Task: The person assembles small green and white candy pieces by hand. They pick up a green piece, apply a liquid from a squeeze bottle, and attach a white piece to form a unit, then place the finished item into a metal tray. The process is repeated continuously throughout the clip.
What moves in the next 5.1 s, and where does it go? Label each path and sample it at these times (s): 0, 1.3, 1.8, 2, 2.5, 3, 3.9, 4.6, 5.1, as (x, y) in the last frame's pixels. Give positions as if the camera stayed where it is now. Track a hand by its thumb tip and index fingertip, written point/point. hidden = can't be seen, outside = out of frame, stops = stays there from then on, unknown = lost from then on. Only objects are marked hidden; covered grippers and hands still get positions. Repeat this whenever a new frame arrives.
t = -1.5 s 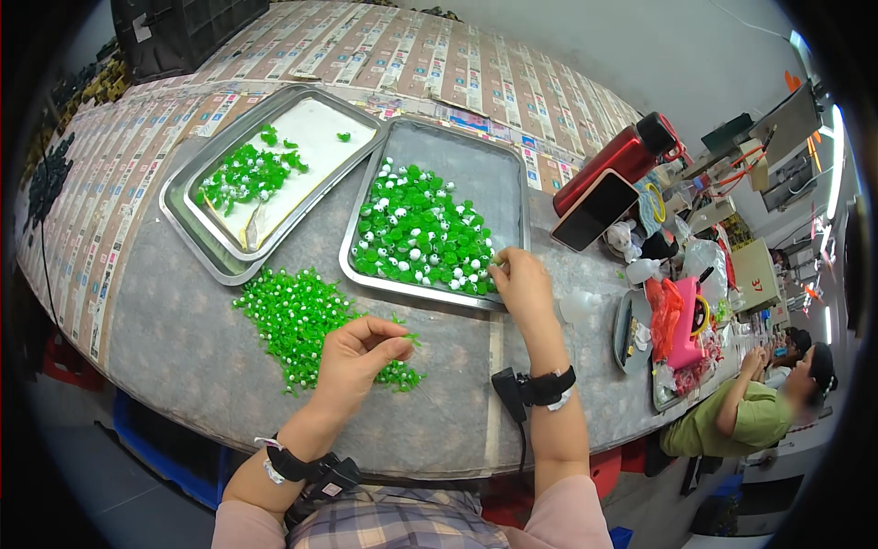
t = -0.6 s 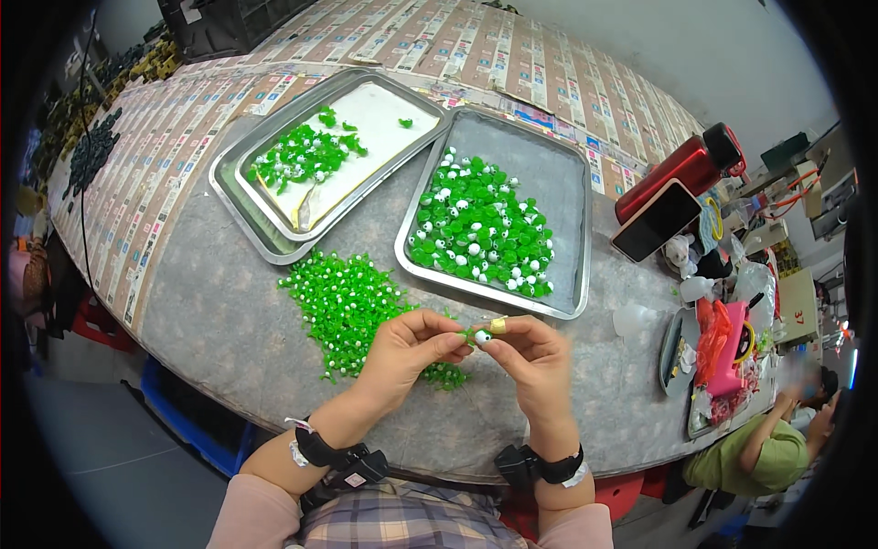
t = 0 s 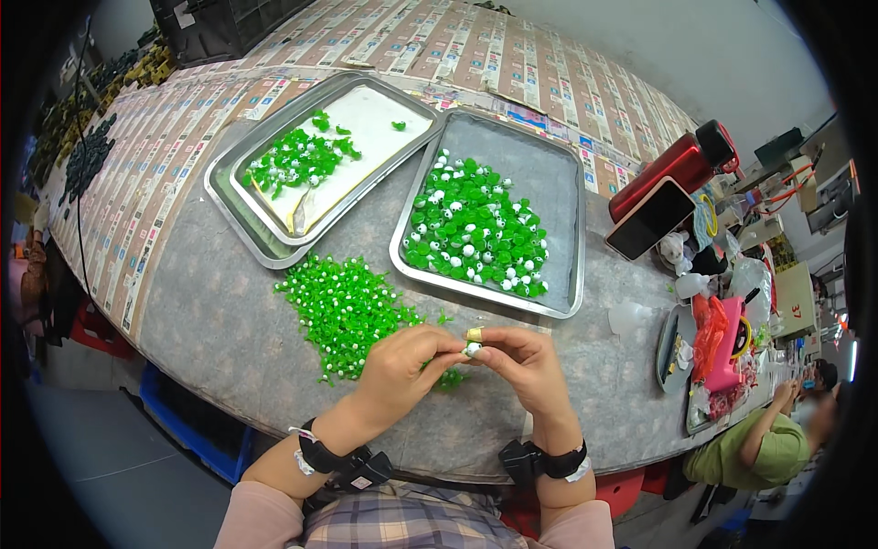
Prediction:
translucent white squeeze bottle: (627, 321) (627, 321) (642, 310) (608, 337) (551, 357) (555, 351) (636, 294) (631, 308) (627, 319)
small green piece: hidden (463, 343) (466, 344) (465, 341) (466, 341) (467, 342) (461, 339) (459, 335) (474, 362)
right hand: (479, 352)/(473, 333) (654, 312)/(686, 306) (632, 325)/(653, 301) (601, 357)/(631, 315) (506, 373)/(562, 328) (513, 365)/(568, 323) (633, 299)/(646, 290) (560, 284)/(567, 273) (501, 333)/(502, 315)

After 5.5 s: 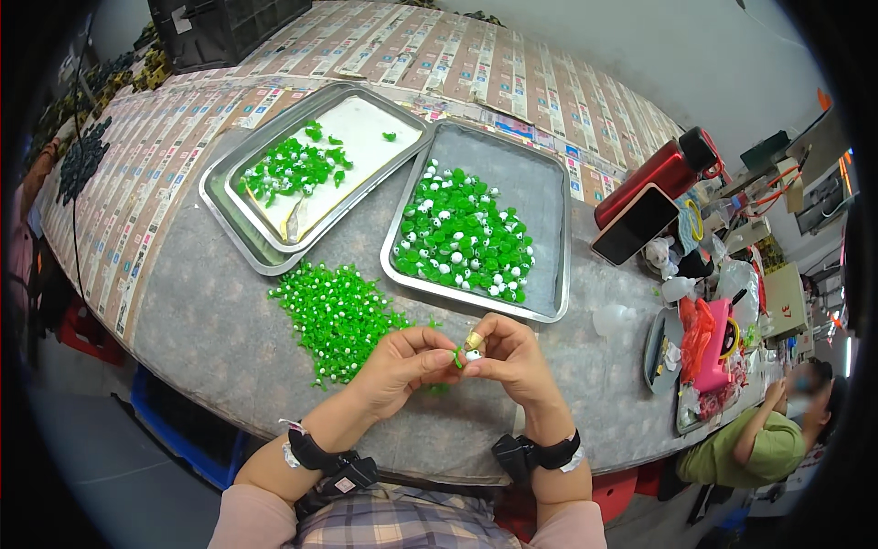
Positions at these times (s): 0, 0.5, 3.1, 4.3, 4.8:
translucent white squeeze bottle: (612, 320) (612, 320) hidden (613, 332) (536, 357)
left hand: (444, 353)/(451, 350) (450, 360)/(455, 355) (420, 321)/(428, 297) (438, 347)/(445, 342) (442, 348)/(447, 348)
right hand: (464, 368)/(472, 345) (466, 379)/(480, 356) (465, 378)/(470, 367) (613, 356)/(637, 309) (497, 376)/(553, 329)

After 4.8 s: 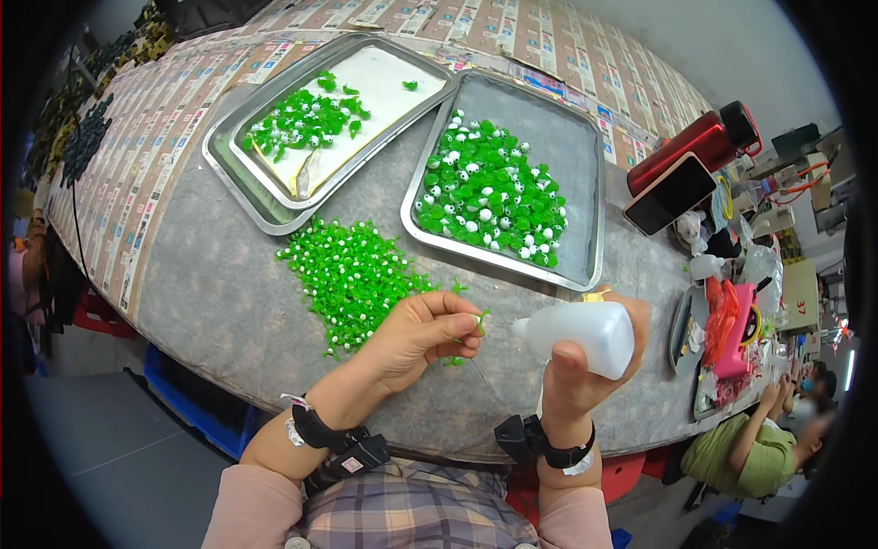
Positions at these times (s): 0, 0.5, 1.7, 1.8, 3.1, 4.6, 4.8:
translucent white squeeze bottle: (583, 335) (591, 332) (655, 267) (653, 273) (642, 292) stops
left hand: (468, 317)/(473, 316) (466, 313)/(472, 318) (465, 312)/(468, 303) (466, 311)/(469, 304) (463, 312)/(470, 307) (362, 179)/(351, 161) (383, 200)/(375, 167)
right hand: (537, 355)/(599, 302) (541, 348)/(602, 301) (650, 274)/(660, 263) (643, 280)/(654, 267) (496, 325)/(495, 307) (475, 347)/(478, 328) (473, 342)/(479, 329)

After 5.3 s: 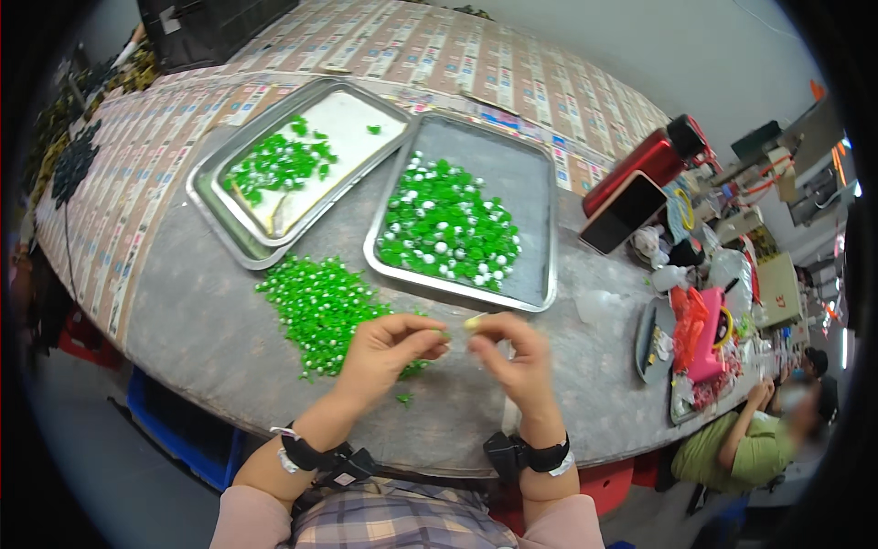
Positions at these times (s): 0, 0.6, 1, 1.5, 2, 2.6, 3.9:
translucent white squeeze bottle: (597, 307) (628, 296) (579, 341) (533, 350) (536, 342) (535, 342) hidden
left hand: (434, 333)/(442, 325) (431, 338)/(444, 325) (432, 341)/(439, 338) (434, 342)/(440, 343) (434, 341)/(440, 343) (435, 345)/(439, 336) (430, 336)/(435, 329)
right hand: (476, 342)/(479, 332) (612, 305)/(622, 287) (572, 358)/(602, 308) (490, 369)/(545, 320) (510, 357)/(560, 315) (515, 357)/(550, 315) (522, 276)/(524, 259)

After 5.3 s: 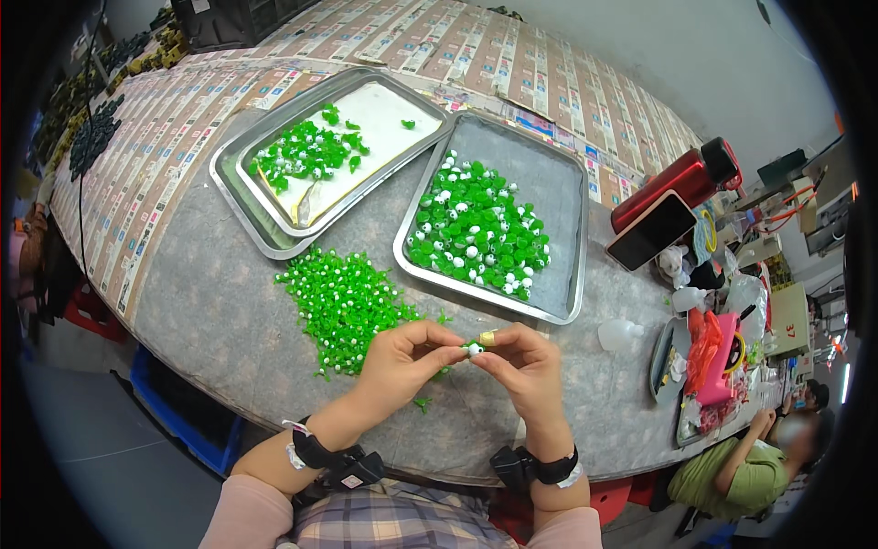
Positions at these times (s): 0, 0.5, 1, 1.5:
left hand: (457, 351)/(460, 345) (457, 357)/(455, 351) (344, 177)/(325, 153) (480, 379)/(493, 361)
right hand: (479, 359)/(483, 339) (481, 353)/(476, 334) (423, 410)/(431, 397) (490, 372)/(485, 364)

